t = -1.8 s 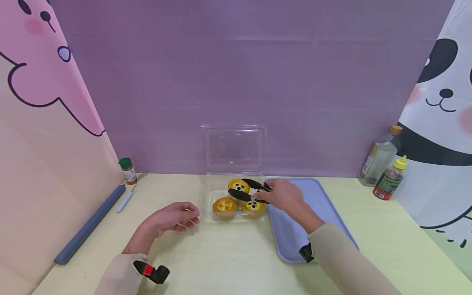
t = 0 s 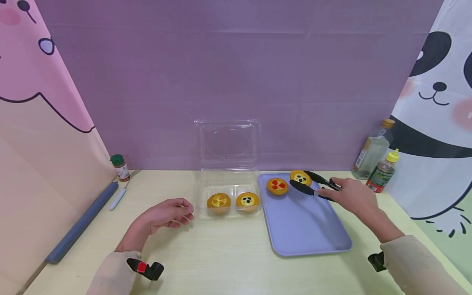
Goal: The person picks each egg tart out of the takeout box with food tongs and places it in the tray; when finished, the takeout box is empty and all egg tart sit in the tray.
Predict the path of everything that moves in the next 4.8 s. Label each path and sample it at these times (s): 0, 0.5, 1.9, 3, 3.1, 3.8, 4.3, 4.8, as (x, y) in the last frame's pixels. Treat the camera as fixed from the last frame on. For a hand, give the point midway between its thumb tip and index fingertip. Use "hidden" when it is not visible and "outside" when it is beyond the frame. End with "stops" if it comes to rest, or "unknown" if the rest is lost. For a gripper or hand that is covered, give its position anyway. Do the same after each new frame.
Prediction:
black food tongs: (324, 188) (327, 193) (326, 192) (301, 180) (294, 182) (248, 195) (236, 193) (238, 194)
right hand: (315, 184) (318, 190) (317, 188) (294, 177) (287, 179) (238, 191) (226, 191) (228, 192)

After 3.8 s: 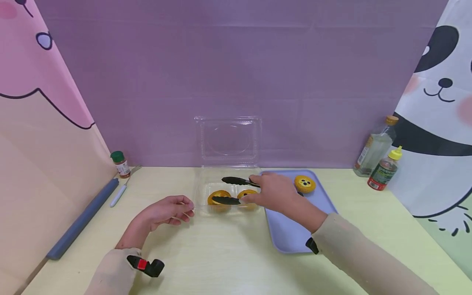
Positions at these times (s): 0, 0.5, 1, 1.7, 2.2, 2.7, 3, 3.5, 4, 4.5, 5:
black food tongs: (249, 193) (237, 190) (238, 192) (241, 193) (242, 191) (245, 192) (246, 194) (244, 191) (253, 188) (278, 188) (309, 201)
egg tart with yellow fruit: (219, 199) (219, 199) (219, 199) (225, 196) (226, 194) (226, 194) (226, 194) (223, 191) (230, 186) (252, 181) (280, 192)
right hand: (239, 188) (227, 189) (229, 190) (232, 190) (232, 188) (238, 192) (236, 188) (234, 185) (244, 183) (270, 184) (299, 196)

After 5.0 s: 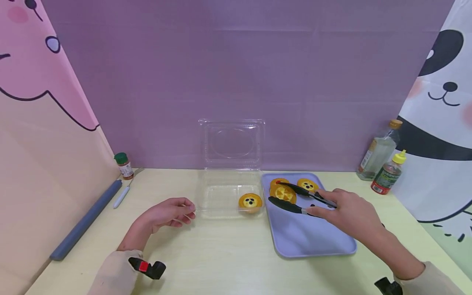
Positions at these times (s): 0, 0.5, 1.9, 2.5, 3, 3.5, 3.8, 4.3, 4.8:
black food tongs: (312, 204) (321, 214) (312, 217) (312, 217) (315, 215) (320, 210) (305, 193) (269, 195) (268, 196)
egg tart with yellow fruit: (282, 195) (293, 206) (287, 210) stops
right hand: (302, 199) (310, 210) (303, 212) (304, 213) (307, 211) (313, 205) (296, 189) (261, 191) (260, 197)

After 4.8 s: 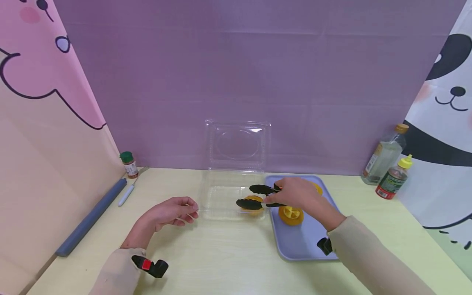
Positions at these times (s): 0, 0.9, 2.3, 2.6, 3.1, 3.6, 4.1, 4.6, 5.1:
black food tongs: (271, 198) (266, 192) (267, 194) (267, 193) (271, 190) (291, 195) (315, 196) (346, 206) (351, 220)
egg tart with blueberries: (253, 204) (246, 197) (246, 196) (245, 193) (247, 187) (262, 186) (282, 184) (315, 195) (320, 211)
right hand: (264, 198) (257, 188) (256, 189) (256, 188) (263, 186) (281, 190) (308, 191) (337, 203) (341, 214)

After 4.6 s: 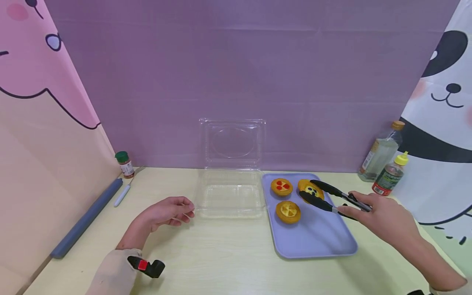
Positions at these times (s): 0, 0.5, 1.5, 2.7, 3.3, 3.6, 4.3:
black food tongs: (343, 204) (348, 218) (352, 206) (382, 215) (384, 223) stops
egg tart with blueberries: (312, 193) (317, 209) stops
right hand: (334, 201) (338, 212) (348, 201) (376, 206) (376, 211) stops

